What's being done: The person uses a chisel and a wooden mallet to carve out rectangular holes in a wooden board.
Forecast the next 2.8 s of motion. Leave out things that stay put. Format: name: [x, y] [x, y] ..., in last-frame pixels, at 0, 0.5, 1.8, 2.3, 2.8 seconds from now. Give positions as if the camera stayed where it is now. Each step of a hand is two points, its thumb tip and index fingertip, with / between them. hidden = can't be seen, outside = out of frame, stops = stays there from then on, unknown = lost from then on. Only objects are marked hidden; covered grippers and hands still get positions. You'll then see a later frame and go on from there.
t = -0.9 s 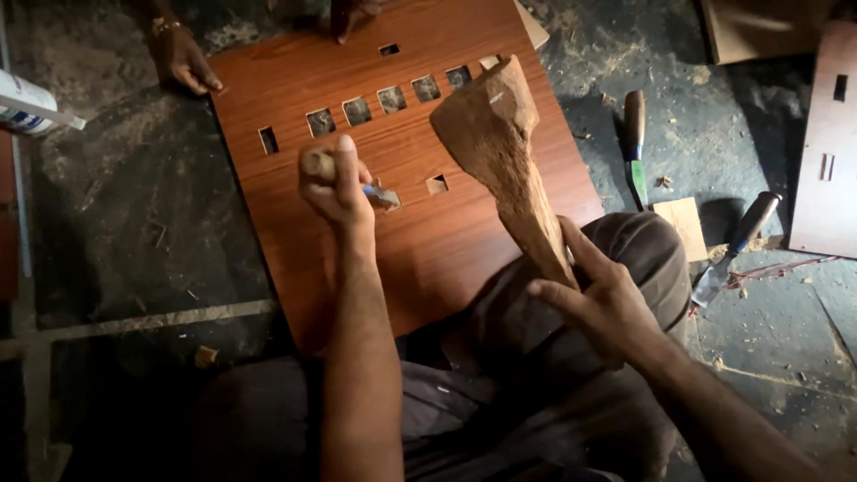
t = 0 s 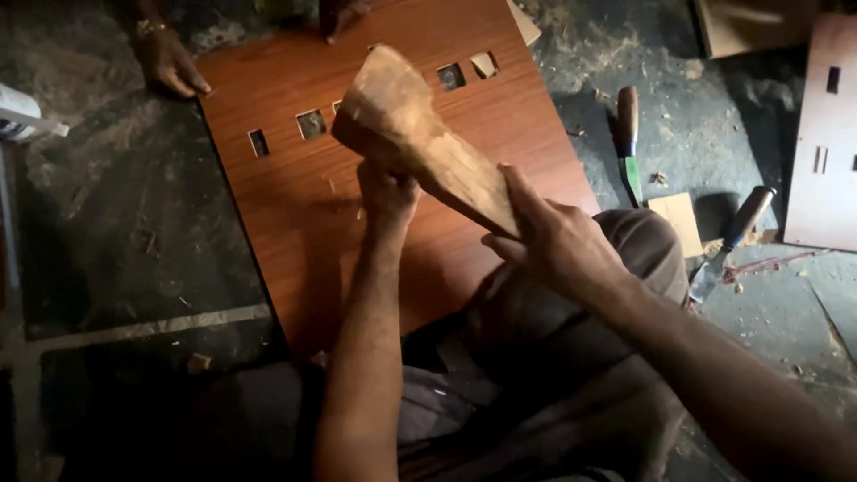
wooden mallet: [426, 145] [535, 149] hidden [436, 127] [508, 117]
wood-handled chisel with blue neck: [351, 167] [351, 158] [369, 142] [356, 168] [340, 165]
left hand: [411, 144]/[401, 140] [362, 117]/[347, 123] [406, 127]/[382, 125] [370, 120]/[353, 115] [357, 125]/[345, 138]
right hand: [495, 245]/[517, 165] [542, 270]/[565, 196] [669, 119]/[626, 142] [488, 241]/[511, 160] [528, 257]/[562, 165]

